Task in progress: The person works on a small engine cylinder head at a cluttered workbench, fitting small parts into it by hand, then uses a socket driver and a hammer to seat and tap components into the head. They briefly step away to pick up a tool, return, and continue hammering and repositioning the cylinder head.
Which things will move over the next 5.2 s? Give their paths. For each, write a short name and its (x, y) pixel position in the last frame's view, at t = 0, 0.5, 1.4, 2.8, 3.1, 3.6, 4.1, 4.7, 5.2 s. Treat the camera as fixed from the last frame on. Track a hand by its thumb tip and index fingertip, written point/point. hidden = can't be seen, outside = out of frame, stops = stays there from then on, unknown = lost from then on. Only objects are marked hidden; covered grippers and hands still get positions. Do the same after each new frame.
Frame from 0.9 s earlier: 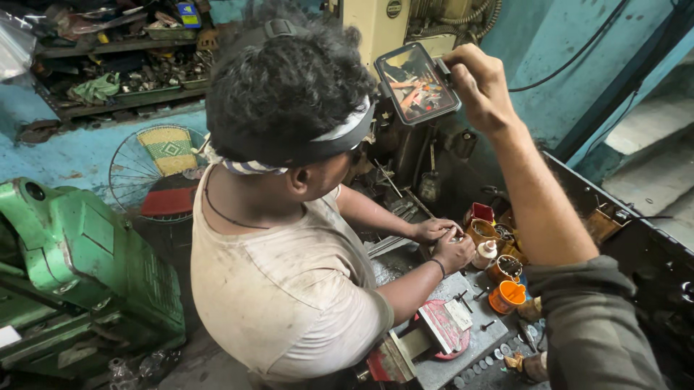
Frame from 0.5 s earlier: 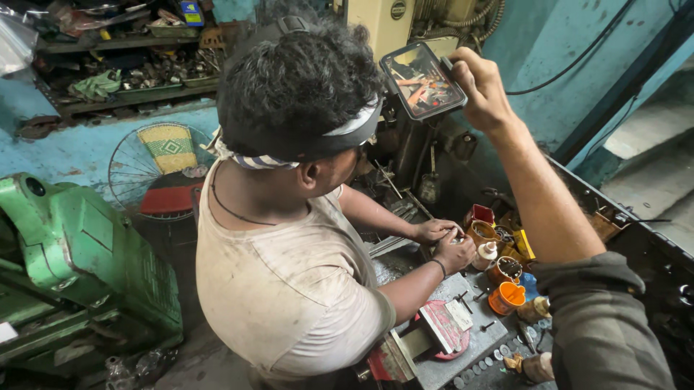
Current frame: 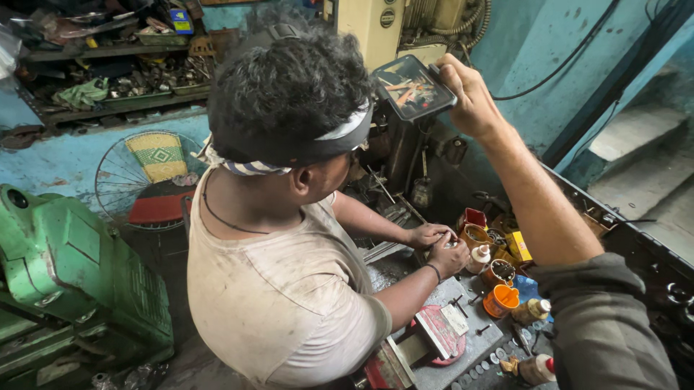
left hand: (326, 166)/(320, 150) (335, 169)/(328, 152) (391, 204)/(391, 192) (436, 243)/(436, 239) (373, 255)/(365, 252) outside outside outside outside
right hand: (446, 67)/(434, 79) (444, 66)/(436, 79) (486, 65)/(480, 53) (496, 307)/(509, 292) (517, 365)/(531, 351) outside outside outside outside

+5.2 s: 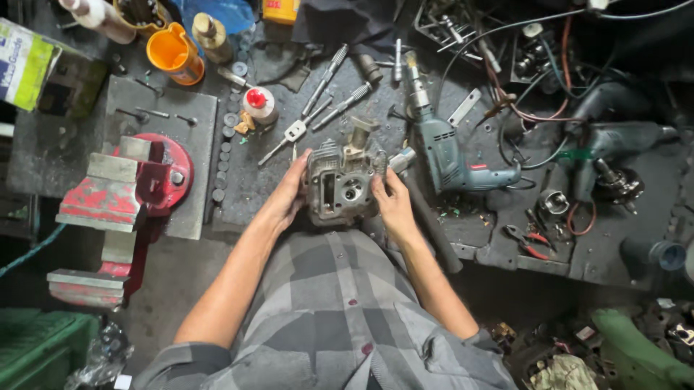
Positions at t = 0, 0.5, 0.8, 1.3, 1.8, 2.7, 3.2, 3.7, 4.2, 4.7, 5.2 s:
small engine valve: (186, 119) (186, 119) (245, 139) (355, 177) (374, 176) (351, 193) hidden hidden hidden hidden hidden
left hand: (304, 156)/(324, 157) (220, 131)/(202, 115) (189, 117)/(186, 102) (339, 184)/(345, 167) (316, 191)/(315, 182) (323, 203)/(305, 189) (327, 194)/(310, 177) (320, 204)/(320, 198) (328, 209)/(328, 199) stops
right hand: (374, 177)/(369, 170) (369, 178)/(364, 174) (370, 186)/(367, 187) (365, 182)/(374, 158) (371, 181)/(381, 172) (352, 196)/(361, 193) (356, 212)/(353, 195) (357, 196)/(361, 174) (353, 204)/(351, 187) (349, 211)/(349, 194) (343, 214)/(346, 196)

